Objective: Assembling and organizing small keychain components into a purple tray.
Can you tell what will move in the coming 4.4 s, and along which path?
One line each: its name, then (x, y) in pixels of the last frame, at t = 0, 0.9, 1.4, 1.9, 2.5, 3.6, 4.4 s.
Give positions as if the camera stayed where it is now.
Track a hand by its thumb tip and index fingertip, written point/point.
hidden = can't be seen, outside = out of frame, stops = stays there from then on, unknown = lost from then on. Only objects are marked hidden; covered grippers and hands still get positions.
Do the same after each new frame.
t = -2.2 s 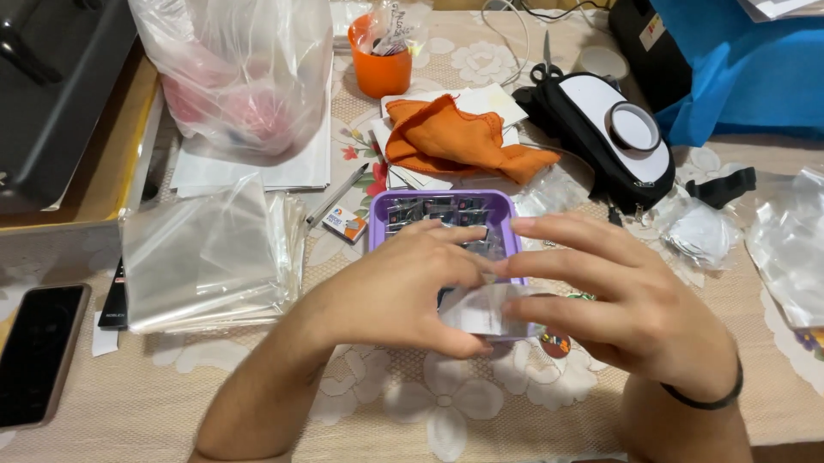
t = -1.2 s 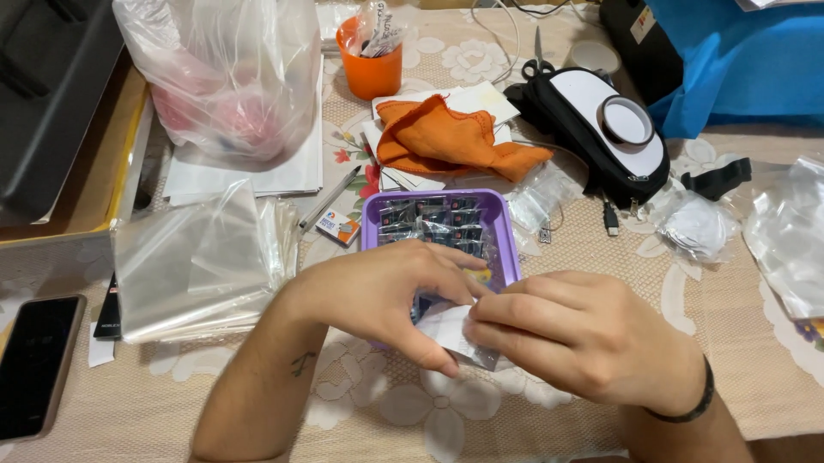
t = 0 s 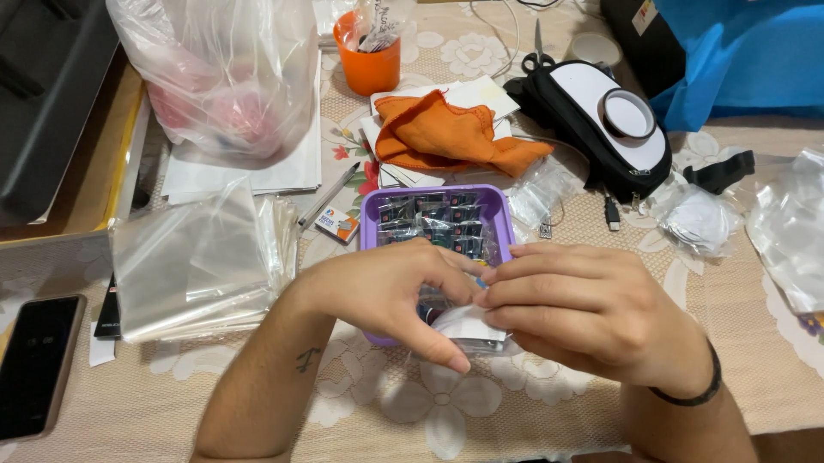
small clear bag with black-and-white keychain: (461, 322) (468, 253) (467, 277) (470, 289) (475, 288) (474, 275) (462, 243)
dark printed card with white back: (471, 328) (579, 255) (551, 243) (529, 241) (578, 226) (583, 226) (520, 264)
left hand: (459, 369)/(463, 332) (457, 303)/(471, 277) (448, 330)/(479, 280) (451, 343)/(486, 286) (459, 341)/(492, 288) (480, 266)/(513, 275) (454, 216)/(383, 89)
right hand: (508, 341)/(489, 318) (611, 242)/(602, 243) (557, 222)/(566, 219) (521, 240)/(513, 207) (562, 205)/(558, 200) (556, 201)/(543, 195) (478, 236)/(478, 229)

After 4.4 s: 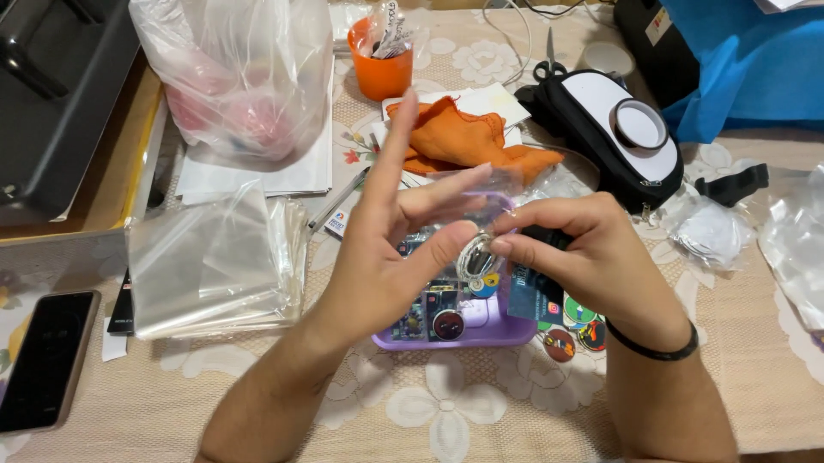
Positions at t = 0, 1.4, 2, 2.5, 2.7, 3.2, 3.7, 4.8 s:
small clear bag with black-and-white keychain: (478, 255) (489, 270) (504, 257) (502, 243) (503, 244) (520, 277) (537, 306) (477, 282)
dark printed card with white back: (534, 277) (525, 231) (514, 208) (514, 204) (519, 205) (542, 182) (548, 183) (627, 303)
left hand: (472, 229)/(404, 101) (509, 257)/(495, 279) (498, 243)/(507, 231) (485, 230)/(491, 214) (487, 229)/(493, 215) (501, 256)/(512, 255) (514, 302)/(528, 283) (512, 277)/(504, 271)
right hand: (493, 247)/(492, 240) (508, 260)/(523, 208) (540, 212)/(538, 194) (540, 224)/(559, 220) (548, 223)/(563, 214) (566, 181)/(560, 167) (572, 175)/(563, 161) (691, 345)/(734, 336)

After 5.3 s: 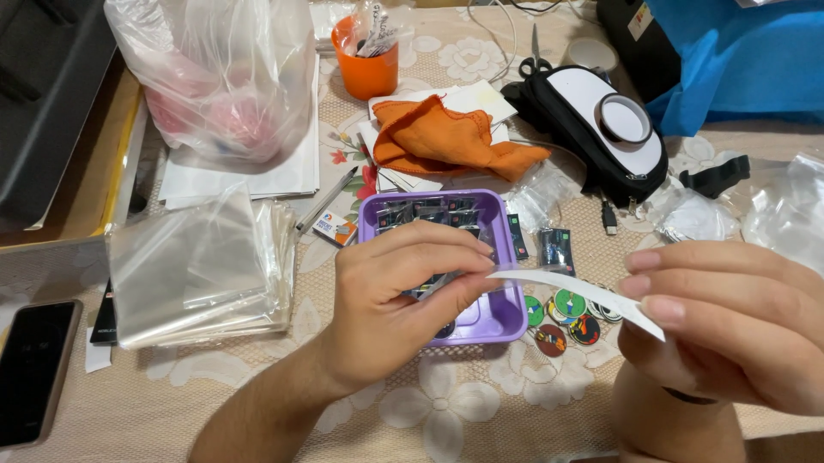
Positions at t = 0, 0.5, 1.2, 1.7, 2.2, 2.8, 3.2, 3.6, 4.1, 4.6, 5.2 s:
small clear bag with black-and-white keychain: (451, 279) (454, 284) (475, 277) (474, 259) (475, 251) (470, 242) (463, 244) (471, 244) stops
dark printed card with white back: (579, 288) (536, 277) (506, 269) (522, 246) (519, 254) (505, 251) (496, 250) (519, 251) (529, 255) (520, 254) (492, 236)
left hand: (495, 273)/(490, 267) (500, 278)/(502, 267) (493, 265)/(500, 253) (490, 288)/(505, 232) (479, 275)/(500, 240) (481, 262)/(477, 242) (469, 258)/(490, 230) (470, 258)/(488, 227) (470, 261)/(489, 234) (464, 256)/(483, 232) (480, 265)/(496, 237)
right hand: (630, 333)/(665, 300) (571, 296)/(566, 271) (522, 281)/(529, 270) (531, 254)/(546, 248) (537, 274)/(537, 252) (539, 253)/(522, 249) (533, 256)/(512, 239) (547, 273)/(540, 252) (559, 287)/(549, 256) (553, 276)/(540, 256) (529, 239)/(525, 236)

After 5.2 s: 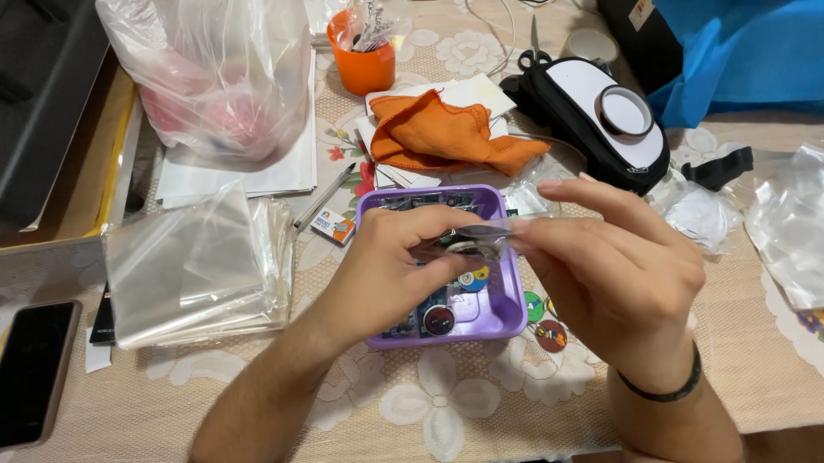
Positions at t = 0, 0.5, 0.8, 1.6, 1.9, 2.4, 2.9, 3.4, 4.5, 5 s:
small clear bag with black-and-white keychain: (469, 242) (466, 236) (475, 235) (459, 242) (473, 231) (470, 221) (473, 275) (476, 282) (470, 291) (470, 291)
dark printed card with white back: (487, 233) (464, 225) (474, 222) (459, 231) (470, 229) (470, 225) (470, 270) (472, 276) stops
left hand: (476, 262)/(491, 233) (475, 259)/(485, 222) (490, 260)/(474, 225) (441, 202)/(459, 204) (447, 203)/(463, 213) (457, 216)/(467, 221) (438, 213)/(443, 173) (445, 231)/(453, 190) (451, 241)/(456, 215) (457, 247)/(461, 221)
right hand: (524, 236)/(520, 232) (516, 224)/(510, 207) (508, 232)/(525, 195) (500, 223)/(506, 212) (512, 204)/(542, 221) (485, 223)/(489, 219) (478, 261)/(484, 255) (480, 270)/(485, 268) (564, 206)/(575, 205) (527, 206)/(543, 195)

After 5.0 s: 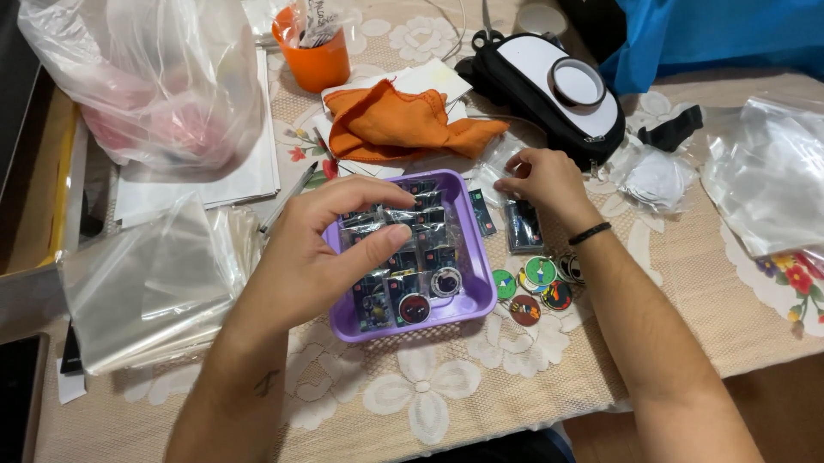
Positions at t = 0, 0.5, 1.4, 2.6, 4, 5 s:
small clear plastic bag: (505, 174) (507, 164) (471, 223) (437, 221) (447, 247) (460, 237)
round green keychain: (539, 270) (539, 270) (539, 270) (539, 270) (539, 270) (547, 203)
left hand: (407, 231)/(411, 205) (401, 228)/(409, 205) (432, 237)/(414, 229) (407, 219)/(413, 209) (438, 225)/(454, 224) (459, 246)/(466, 234)
right hand: (494, 186)/(509, 173) (509, 160)/(509, 168) (521, 216)/(520, 207) (586, 250)/(581, 243) (564, 249)/(565, 245) (549, 194)/(570, 167)

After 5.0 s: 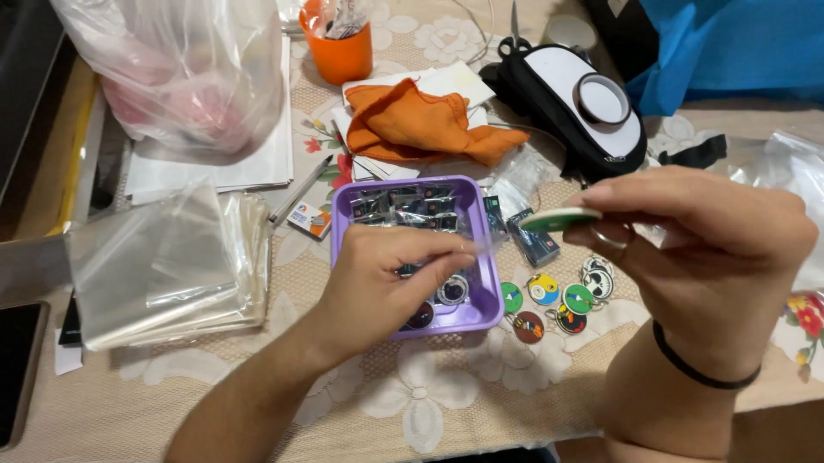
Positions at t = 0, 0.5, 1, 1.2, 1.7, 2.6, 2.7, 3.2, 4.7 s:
small clear plastic bag: (474, 251) (471, 259) (447, 281) (446, 275) (448, 269) (462, 258) (463, 258) (463, 259) (450, 238)
round green keychain: (560, 220) (507, 268) (481, 256) (474, 247) (475, 249) (481, 262) (477, 264) hidden (477, 277)
left hand: (471, 260)/(480, 248) (461, 279)/(468, 260) (457, 254)/(472, 243) (452, 247)/(464, 231) (453, 248)/(467, 229) (468, 281)/(463, 257) (462, 279)/(448, 257) (442, 265)/(451, 259) (447, 253)/(424, 176)
right hand: (570, 217)/(596, 193) (525, 263)/(516, 245) (511, 265)/(525, 210) (487, 279)/(504, 255) (506, 241)/(513, 250) (493, 256)/(500, 266) (492, 261)/(503, 272) (497, 255)/(508, 266) (484, 249)/(532, 158)

